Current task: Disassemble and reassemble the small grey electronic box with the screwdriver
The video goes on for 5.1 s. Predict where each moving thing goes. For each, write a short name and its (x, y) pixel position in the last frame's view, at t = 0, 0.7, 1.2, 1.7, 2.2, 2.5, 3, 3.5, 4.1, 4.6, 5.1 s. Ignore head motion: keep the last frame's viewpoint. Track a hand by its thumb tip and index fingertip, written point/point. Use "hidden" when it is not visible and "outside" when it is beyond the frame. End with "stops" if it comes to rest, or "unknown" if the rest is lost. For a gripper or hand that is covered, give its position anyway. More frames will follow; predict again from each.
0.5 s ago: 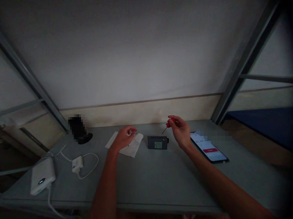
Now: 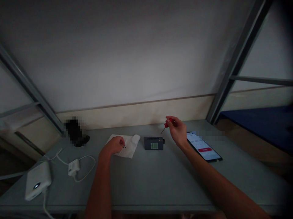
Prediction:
left hand: (122, 146)/(124, 146) (126, 143)/(126, 146) (156, 132)/(156, 135) (155, 132)/(159, 134) (157, 132)/(160, 134) (158, 134)/(162, 136) (160, 139)/(163, 139) stops
right hand: (167, 120)/(166, 118) (167, 120)/(166, 118) (168, 119)/(167, 117) (170, 120)/(170, 119) (167, 124)/(165, 124) (163, 127)/(161, 125) (162, 129)/(162, 129) (161, 129)/(161, 129) (161, 130)/(160, 130) (159, 130)/(158, 128) (160, 130)/(157, 129)

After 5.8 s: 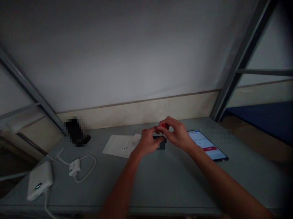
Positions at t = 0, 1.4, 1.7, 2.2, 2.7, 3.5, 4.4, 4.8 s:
red-handled screwdriver: (163, 128) (163, 128) (163, 129) (163, 129) (164, 126) (165, 128) (160, 133) (159, 136)
left hand: (163, 137)/(163, 133) (163, 132)/(163, 132) (162, 132)/(164, 132) (162, 132)/(164, 134) (163, 135)/(166, 137) (123, 148)/(125, 149) (124, 148)/(124, 151) (121, 145)/(122, 147)
right hand: (159, 127)/(160, 129) (159, 128)/(162, 128) (162, 127)/(160, 128) (162, 126)/(158, 127) (161, 126)/(165, 126) (164, 123)/(164, 121) (159, 141)/(155, 136) (159, 137)/(157, 139)

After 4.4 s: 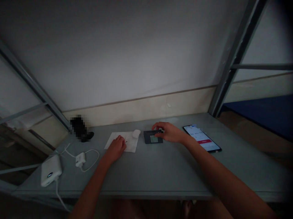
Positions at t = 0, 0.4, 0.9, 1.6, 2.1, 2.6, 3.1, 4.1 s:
red-handled screwdriver: (158, 128) (157, 131) (159, 127) (162, 120) (148, 122) (149, 125) (148, 125) (146, 125)
left hand: (124, 143)/(125, 145) (122, 140)/(123, 142) (129, 139)/(128, 141) (145, 130)/(146, 130) (145, 129)/(147, 129) (146, 130)/(148, 131) (147, 131)/(150, 132) (147, 132)/(150, 132)
right hand: (157, 135)/(153, 131) (157, 132)/(155, 134) (158, 146)/(153, 134) (163, 119)/(159, 115) (147, 121)/(149, 119) (149, 123)/(151, 122) (148, 125)/(146, 122) (146, 122)/(140, 120)

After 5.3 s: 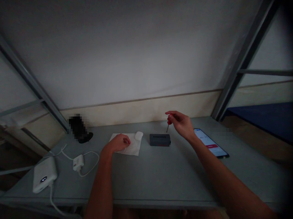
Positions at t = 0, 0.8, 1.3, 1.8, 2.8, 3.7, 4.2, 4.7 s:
red-handled screwdriver: (169, 122) (173, 118) (170, 119) (167, 120) (166, 123) (167, 124) (167, 124) (169, 126)
left hand: (129, 145)/(130, 145) (158, 130)/(157, 133) (164, 131)/(165, 133) (165, 132)/(164, 133) (165, 132)/(164, 132) (166, 134)/(167, 134) stops
right hand: (169, 116)/(166, 114) (175, 112)/(172, 109) (170, 115)/(166, 112) (167, 119)/(161, 116) (168, 120)/(159, 118) (167, 122)/(161, 121) (167, 123)/(163, 124) (171, 124)/(165, 127)

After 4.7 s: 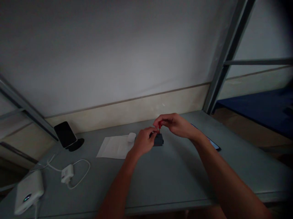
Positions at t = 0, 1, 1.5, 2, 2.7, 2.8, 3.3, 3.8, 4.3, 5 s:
small grey electronic box: (157, 140) (156, 140) (157, 140) (153, 139) (153, 136) (152, 134) (146, 133) (151, 135) (152, 137) (153, 136)
red-handled screwdriver: (160, 126) (160, 123) (161, 125) (168, 122) (162, 127) (159, 125) (158, 124) (156, 123) (155, 123) (153, 124)
left hand: (156, 133)/(160, 134) (156, 133)/(161, 134) (157, 133)/(161, 134) (155, 140)/(153, 135) (156, 145)/(155, 132) (155, 139)/(155, 132) (148, 134)/(149, 128) (153, 135)/(155, 130) (152, 136)/(155, 132) (153, 135)/(155, 133)
right hand: (161, 124)/(155, 128) (157, 122)/(152, 120) (159, 122)/(153, 123) (167, 110)/(163, 111) (160, 119)/(157, 117) (157, 121)/(155, 116) (157, 118)/(155, 112) (155, 117)/(153, 115) (154, 119)/(152, 117) (153, 122)/(149, 125)

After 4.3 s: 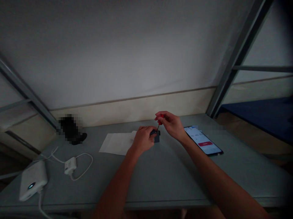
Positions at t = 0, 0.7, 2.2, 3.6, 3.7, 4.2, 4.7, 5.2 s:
red-handled screwdriver: (159, 122) (158, 123) (159, 124) (158, 123) (158, 123) (159, 124) (162, 120) (164, 119)
right hand: (158, 118)/(156, 116) (157, 121)/(153, 123) (158, 120)/(154, 120) (157, 122)/(152, 120) (158, 123)/(152, 120) (159, 122)/(157, 125) (163, 114)/(161, 113) (168, 110)/(166, 110)

